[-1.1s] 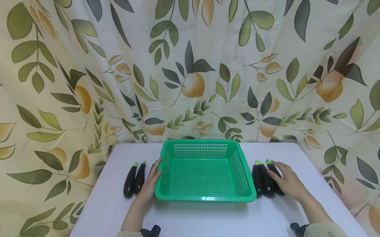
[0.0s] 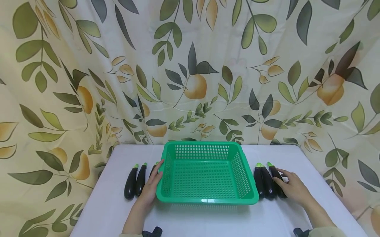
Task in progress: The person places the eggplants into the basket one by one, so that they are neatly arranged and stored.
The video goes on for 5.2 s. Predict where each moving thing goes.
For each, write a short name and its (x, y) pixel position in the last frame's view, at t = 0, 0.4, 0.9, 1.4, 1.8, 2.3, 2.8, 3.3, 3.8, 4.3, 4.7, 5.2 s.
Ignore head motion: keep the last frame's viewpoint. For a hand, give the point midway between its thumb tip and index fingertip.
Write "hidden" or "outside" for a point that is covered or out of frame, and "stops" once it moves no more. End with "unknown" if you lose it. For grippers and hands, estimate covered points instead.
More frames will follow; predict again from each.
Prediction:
dark purple eggplant: (277, 180) (277, 180) (279, 180) (280, 179) (277, 173) (272, 168) (266, 165) (260, 163) (255, 163) (248, 163) (244, 164) (241, 165)
right hand: (282, 172) (283, 173) (285, 173) (287, 171) (280, 167) (274, 163) (268, 161) (263, 159) (257, 160) (249, 160) (246, 161) (242, 163)

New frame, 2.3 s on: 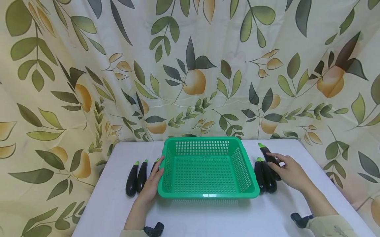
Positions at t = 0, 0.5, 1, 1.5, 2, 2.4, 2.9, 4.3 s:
dark purple eggplant: (272, 163) (266, 160) (260, 157) (255, 157) (248, 158) (244, 159) (241, 160) (230, 168)
right hand: (274, 158) (268, 155) (263, 154) (257, 155) (250, 155) (246, 156) (242, 158) (232, 166)

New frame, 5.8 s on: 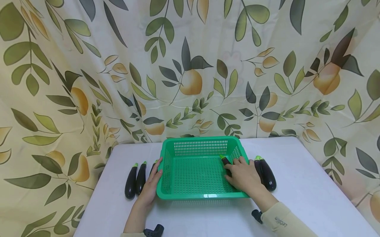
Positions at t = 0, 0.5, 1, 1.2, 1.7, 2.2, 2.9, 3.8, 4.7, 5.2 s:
right hand: (231, 172) (231, 173) (232, 174) (232, 174) (231, 173) (230, 172) (230, 166) (238, 158) (258, 155) (265, 159)

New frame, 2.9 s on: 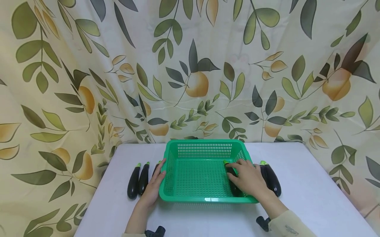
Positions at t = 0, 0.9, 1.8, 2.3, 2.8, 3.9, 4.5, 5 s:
right hand: (234, 169) (242, 162) (263, 160) (270, 164) (276, 168) (278, 173) stops

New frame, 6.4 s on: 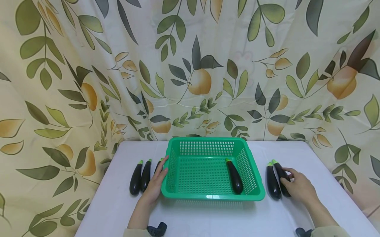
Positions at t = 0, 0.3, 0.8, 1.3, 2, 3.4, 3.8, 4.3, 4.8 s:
dark purple eggplant: (282, 179) (283, 179) (283, 177) (280, 174) (277, 168) (265, 162) (260, 161) (252, 161) (246, 162)
right hand: (290, 172) (289, 172) (288, 173) (286, 169) (282, 165) (269, 159) (264, 157) (256, 158) (249, 159)

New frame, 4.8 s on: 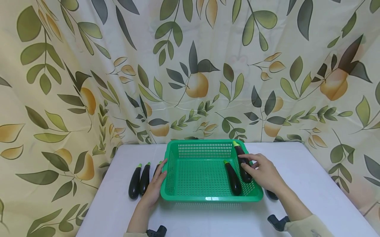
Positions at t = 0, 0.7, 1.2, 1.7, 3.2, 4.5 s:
dark purple eggplant: (243, 163) (237, 166) (231, 168) (228, 168) (224, 175) (224, 179)
right hand: (247, 160) (240, 163) (234, 165) (231, 166) (227, 174) (228, 176)

